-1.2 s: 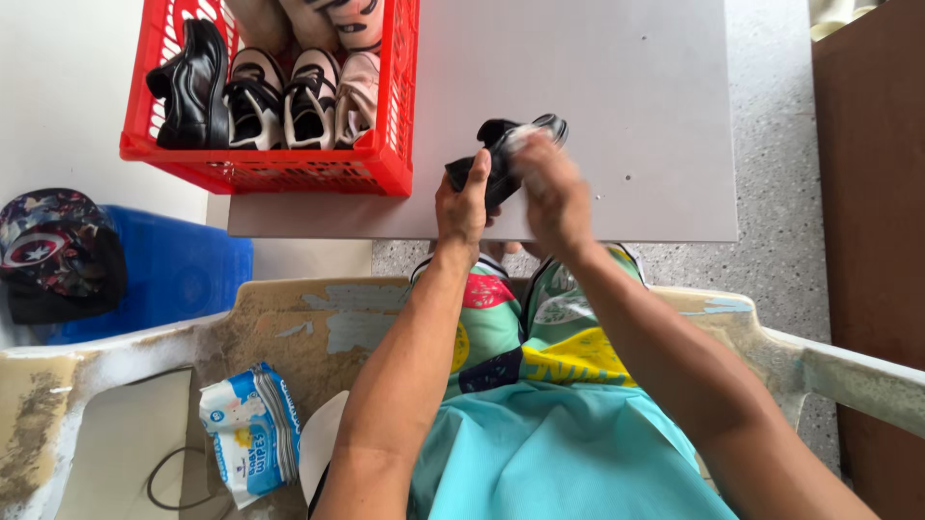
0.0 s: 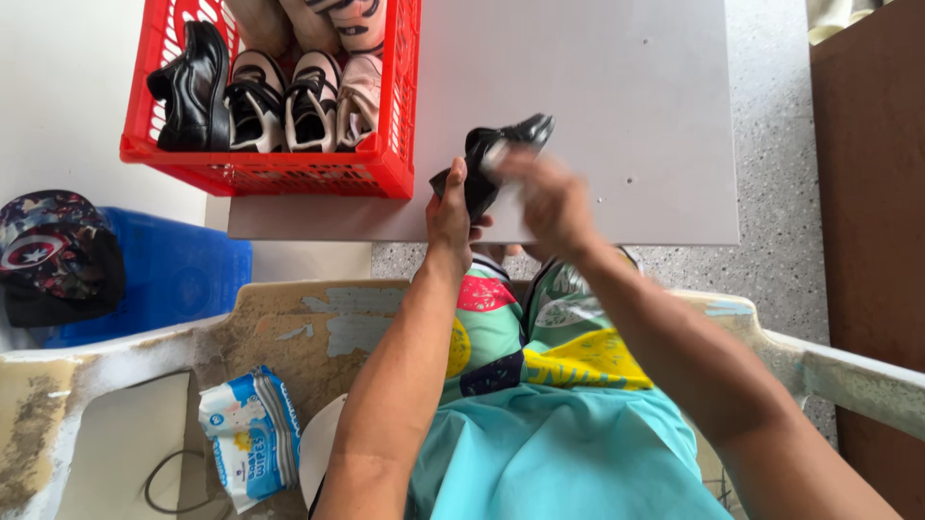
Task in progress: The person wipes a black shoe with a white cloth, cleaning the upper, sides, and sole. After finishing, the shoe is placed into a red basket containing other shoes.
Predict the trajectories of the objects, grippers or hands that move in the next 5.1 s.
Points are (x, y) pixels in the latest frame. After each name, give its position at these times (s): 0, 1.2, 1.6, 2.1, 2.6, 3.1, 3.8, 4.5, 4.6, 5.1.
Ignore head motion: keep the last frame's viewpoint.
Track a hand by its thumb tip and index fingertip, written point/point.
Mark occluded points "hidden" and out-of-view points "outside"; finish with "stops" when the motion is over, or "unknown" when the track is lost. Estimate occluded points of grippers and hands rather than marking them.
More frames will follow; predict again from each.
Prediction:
black leather shoe: (490, 162) (493, 161) (505, 160) (516, 170) (536, 170) (523, 183) (532, 182) (503, 149) (500, 158) (494, 154)
white cloth: (499, 155) (507, 152) (556, 126) (550, 134) (560, 123) (522, 155) (556, 116) (552, 101) (534, 104) (561, 128)
left hand: (460, 158)/(475, 171) (466, 159)/(476, 170) (486, 169)/(478, 168) (519, 220)/(487, 168) (518, 226)/(521, 172) (516, 248)/(516, 184) (534, 249)/(511, 198) (528, 135)/(485, 96) (524, 137)/(463, 90) (500, 178)/(456, 164)
right hand: (531, 170)/(510, 158) (532, 171)/(507, 164) (562, 136)/(557, 118) (569, 135)/(556, 111) (564, 133)/(557, 115) (556, 154)/(534, 145) (566, 127)/(545, 112) (517, 156)/(489, 126) (516, 152)/(485, 130) (574, 139)/(563, 123)

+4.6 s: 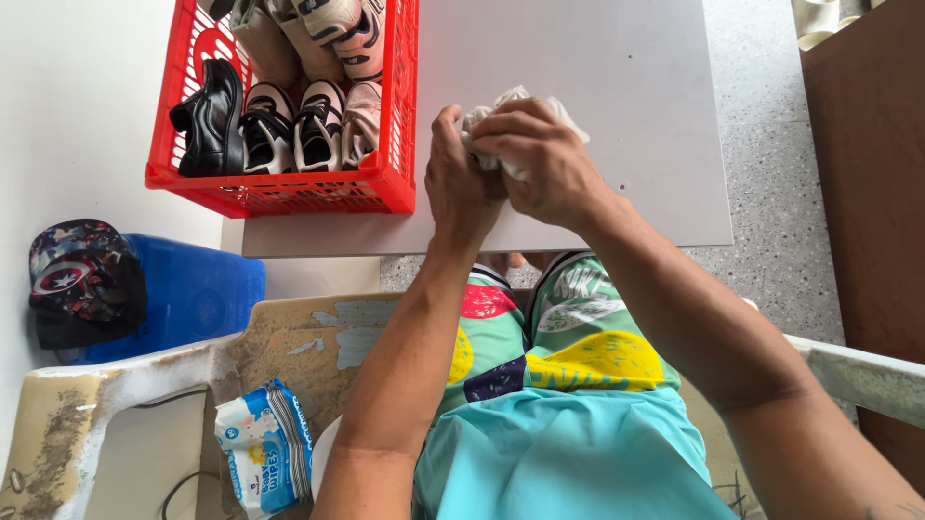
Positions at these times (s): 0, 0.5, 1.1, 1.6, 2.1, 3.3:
black leather shoe: (490, 168) (485, 164) (433, 155) (196, 136) (212, 160) (208, 159)
white cloth: (520, 116) (552, 138) (507, 152) stops
left hand: (514, 147)/(455, 105) (494, 188)/(452, 176) (466, 204)/(429, 176) (295, 187)/(249, 182) (286, 205)/(265, 186) (337, 315)/(263, 181)
right hand: (506, 162)/(476, 142) (565, 148)/(554, 133) (476, 181)/(462, 116) (302, 164)/(246, 87) (293, 197)/(269, 174) (365, 273)/(318, 167)

